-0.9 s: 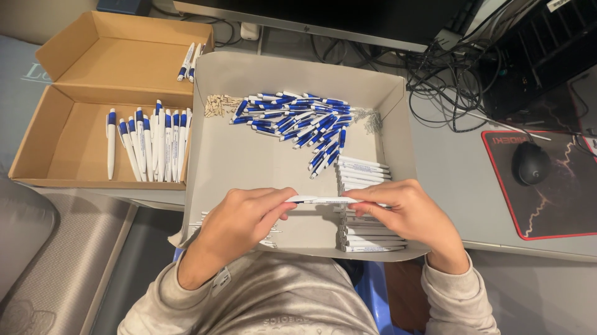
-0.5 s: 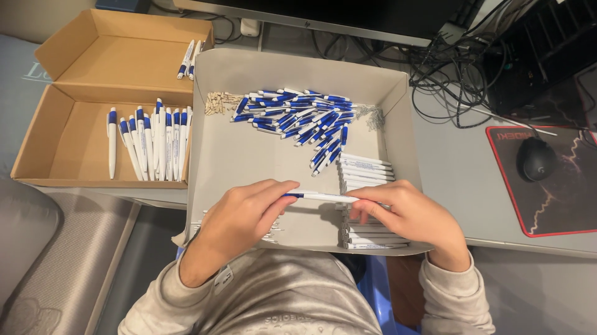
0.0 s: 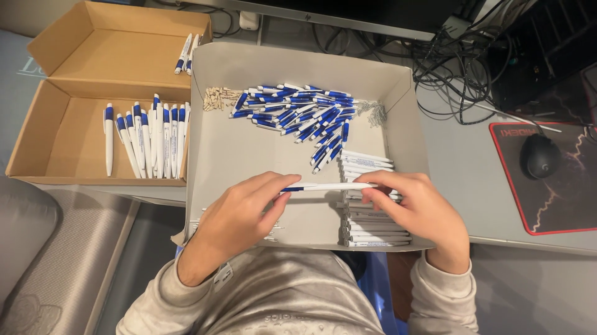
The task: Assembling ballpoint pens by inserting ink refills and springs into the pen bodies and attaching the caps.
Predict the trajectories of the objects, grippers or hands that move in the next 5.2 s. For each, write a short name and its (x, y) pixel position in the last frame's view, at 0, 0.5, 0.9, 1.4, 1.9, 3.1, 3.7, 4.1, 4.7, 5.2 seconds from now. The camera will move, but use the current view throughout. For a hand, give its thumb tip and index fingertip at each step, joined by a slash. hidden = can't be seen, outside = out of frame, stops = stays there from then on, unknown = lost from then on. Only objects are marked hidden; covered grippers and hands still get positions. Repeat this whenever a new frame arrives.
left hand: (286, 196)/(301, 183) (287, 195)/(300, 187) (285, 196)/(298, 187) (285, 196)/(299, 188) (292, 207)/(303, 190) (287, 201)/(294, 195) stops
right hand: (369, 192)/(352, 184) (369, 194)/(353, 193) (368, 199)/(359, 191) (371, 196)/(361, 197) (372, 196)/(364, 190) (370, 200)/(363, 195) (369, 204)/(362, 199) (369, 198)/(359, 203) stops

